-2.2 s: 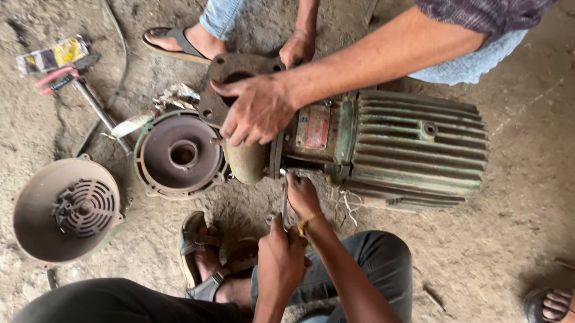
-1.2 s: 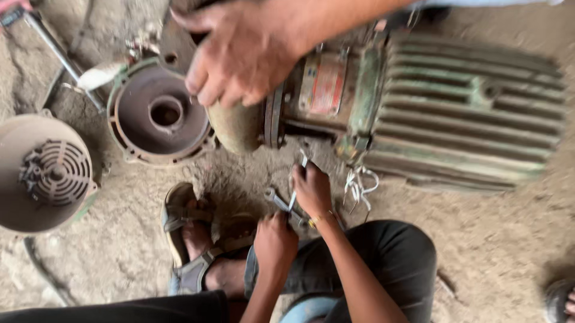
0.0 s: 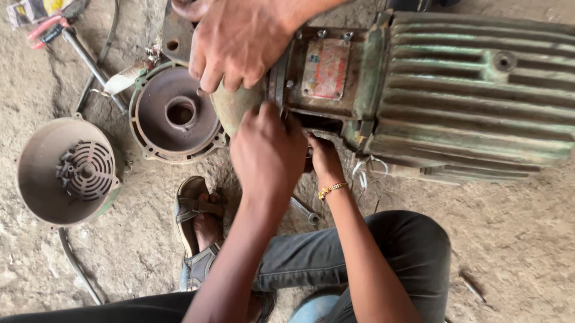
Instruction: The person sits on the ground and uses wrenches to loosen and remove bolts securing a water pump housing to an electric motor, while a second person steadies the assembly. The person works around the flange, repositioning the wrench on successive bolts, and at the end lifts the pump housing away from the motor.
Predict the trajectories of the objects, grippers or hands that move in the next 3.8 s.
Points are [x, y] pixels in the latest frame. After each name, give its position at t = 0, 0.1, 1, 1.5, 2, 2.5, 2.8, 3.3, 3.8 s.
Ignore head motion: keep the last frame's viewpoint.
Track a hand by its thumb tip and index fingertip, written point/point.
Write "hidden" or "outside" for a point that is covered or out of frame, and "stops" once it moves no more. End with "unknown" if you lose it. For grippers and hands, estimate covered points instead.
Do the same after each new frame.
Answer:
long steel ring wrench: hidden hidden hidden [303, 173] [298, 174] [294, 177] [292, 178] hidden hidden
left hand: [287, 122]/[276, 124] [298, 108]/[285, 110] [298, 78]/[282, 72] [306, 214]/[291, 202] [292, 207]/[289, 204] [291, 202]/[286, 198] [292, 203]/[288, 201] [284, 137]/[272, 140] [293, 118]/[281, 118]
right hand: [306, 130]/[292, 143] [307, 125]/[294, 131] [291, 130]/[293, 124] [308, 134]/[308, 130] [296, 144]/[296, 148] [294, 143]/[296, 137] [287, 137]/[289, 133] [290, 117]/[290, 122] [293, 136]/[282, 123]

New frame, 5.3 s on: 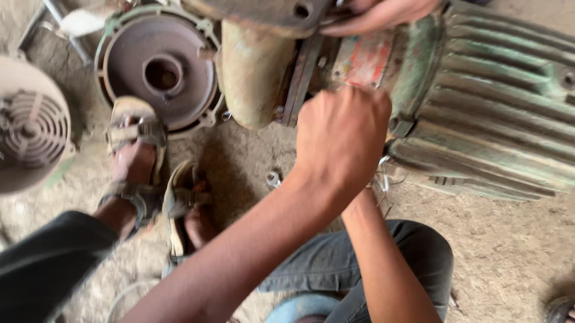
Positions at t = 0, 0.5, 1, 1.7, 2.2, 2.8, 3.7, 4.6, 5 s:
long steel ring wrench: hidden [300, 172] [289, 167] [295, 168] [293, 169] [290, 174] [292, 159] hidden hidden
left hand: [361, 116]/[358, 123] [284, 209]/[282, 205] [277, 202]/[274, 197] [285, 199]/[283, 200] [287, 197]/[282, 197] [286, 197]/[285, 211] [309, 178]/[306, 165] [374, 144]/[367, 132] [380, 93]/[367, 88]
right hand: [338, 115]/[322, 123] [302, 146]/[310, 153] [271, 181]/[288, 174] [299, 147]/[303, 145] [298, 145]/[303, 135] [292, 139]/[294, 141] [297, 147]/[286, 163] [305, 157]/[299, 154] [307, 174]/[315, 166]

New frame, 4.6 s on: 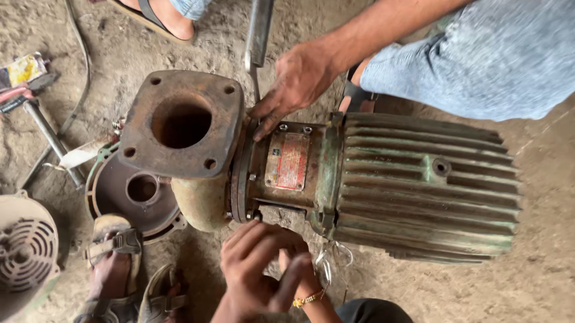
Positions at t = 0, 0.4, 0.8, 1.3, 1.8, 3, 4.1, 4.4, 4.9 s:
long steel ring wrench: hidden hidden hidden hidden [271, 249] [264, 249] [264, 272] [260, 270] [257, 269]
left hand: [298, 245]/[291, 236] [293, 204]/[284, 201] [309, 152]/[297, 162] [314, 219]/[314, 219] [274, 294]/[261, 271] [259, 264]/[270, 273] [248, 285]/[263, 282] [245, 275]/[254, 276] [217, 318]/[248, 288]
right hand: [277, 241]/[273, 238] [278, 260]/[285, 250] [268, 240]/[262, 257] [270, 216]/[263, 230] [267, 236]/[271, 242] [262, 232]/[271, 238] [272, 247]/[263, 275] [264, 244]/[258, 263] [258, 256]/[251, 275]

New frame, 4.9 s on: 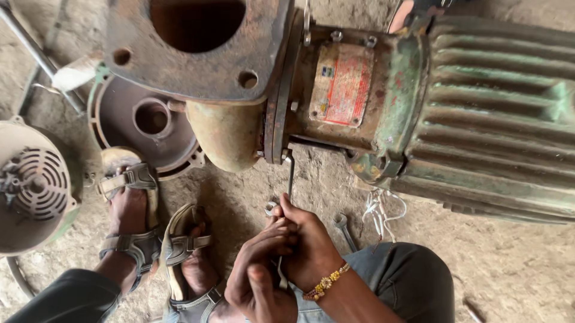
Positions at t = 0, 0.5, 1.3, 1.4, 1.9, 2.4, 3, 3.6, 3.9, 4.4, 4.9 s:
long steel ring wrench: [288, 211] [285, 208] [288, 180] [287, 182] [291, 189] hidden hidden hidden hidden [310, 224] [294, 194]
left hand: [251, 268]/[281, 233] [268, 243]/[285, 221] [308, 179]/[301, 215] [311, 175]/[300, 212] [317, 185]/[295, 231] [343, 110]/[336, 118] [352, 64]/[324, 104] [371, 75]/[367, 82] [381, 77]/[378, 82] [335, 296]/[350, 279] [292, 228]/[286, 227]
right hand: [285, 196]/[279, 215] [299, 186]/[277, 197] [307, 172]/[282, 189] [297, 185]/[282, 198] [518, 33]/[534, 50] [538, 59]/[535, 41] [534, 40]/[529, 41] [326, 171]/[313, 180] [326, 155]/[310, 164] [307, 172]/[306, 180] [294, 167]/[301, 168]

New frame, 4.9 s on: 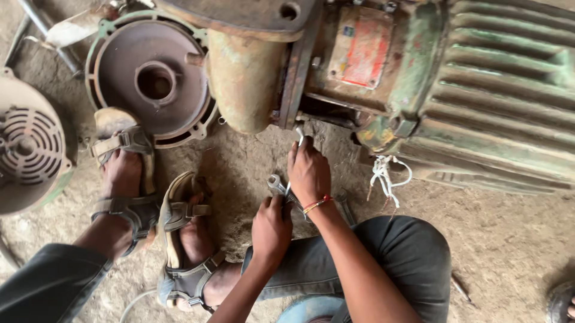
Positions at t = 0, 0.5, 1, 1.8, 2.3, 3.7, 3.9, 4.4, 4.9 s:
long steel ring wrench: [293, 170] [289, 177] [287, 166] hidden hidden [301, 157] [300, 158] [295, 166] [284, 165]
left hand: [289, 203]/[283, 203] [291, 196]/[287, 203] [286, 195]/[278, 204] [342, 116]/[331, 112] [321, 68]/[322, 76] [121, 300]/[114, 272] outside/[131, 290] [218, 282]/[197, 250] [269, 191]/[279, 211]
right hand: [294, 143]/[301, 145] [291, 140]/[298, 142] [279, 151]/[285, 147] [315, 143]/[291, 142] [301, 138]/[288, 150] [304, 121]/[313, 131] [304, 120]/[312, 129] [295, 118]/[303, 124] [284, 133]/[290, 126]

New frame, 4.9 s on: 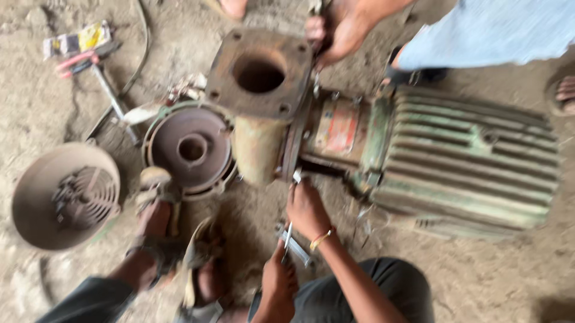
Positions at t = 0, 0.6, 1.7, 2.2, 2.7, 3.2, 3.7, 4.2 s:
long steel ring wrench: [291, 220] [296, 227] outside [213, 285] [295, 243] [294, 225] [295, 229] [294, 230]
left hand: [278, 245]/[286, 264] [298, 253]/[296, 275] outside outside/[204, 321] [295, 276]/[292, 297] [295, 246]/[288, 253] [297, 257]/[293, 264] [302, 249]/[295, 277]
right hand: [291, 191]/[296, 186] [290, 188]/[293, 201] [305, 183]/[310, 176] [244, 225]/[239, 246] [294, 213]/[296, 215] [296, 194]/[302, 188] [297, 188]/[299, 190] [295, 190]/[299, 201]

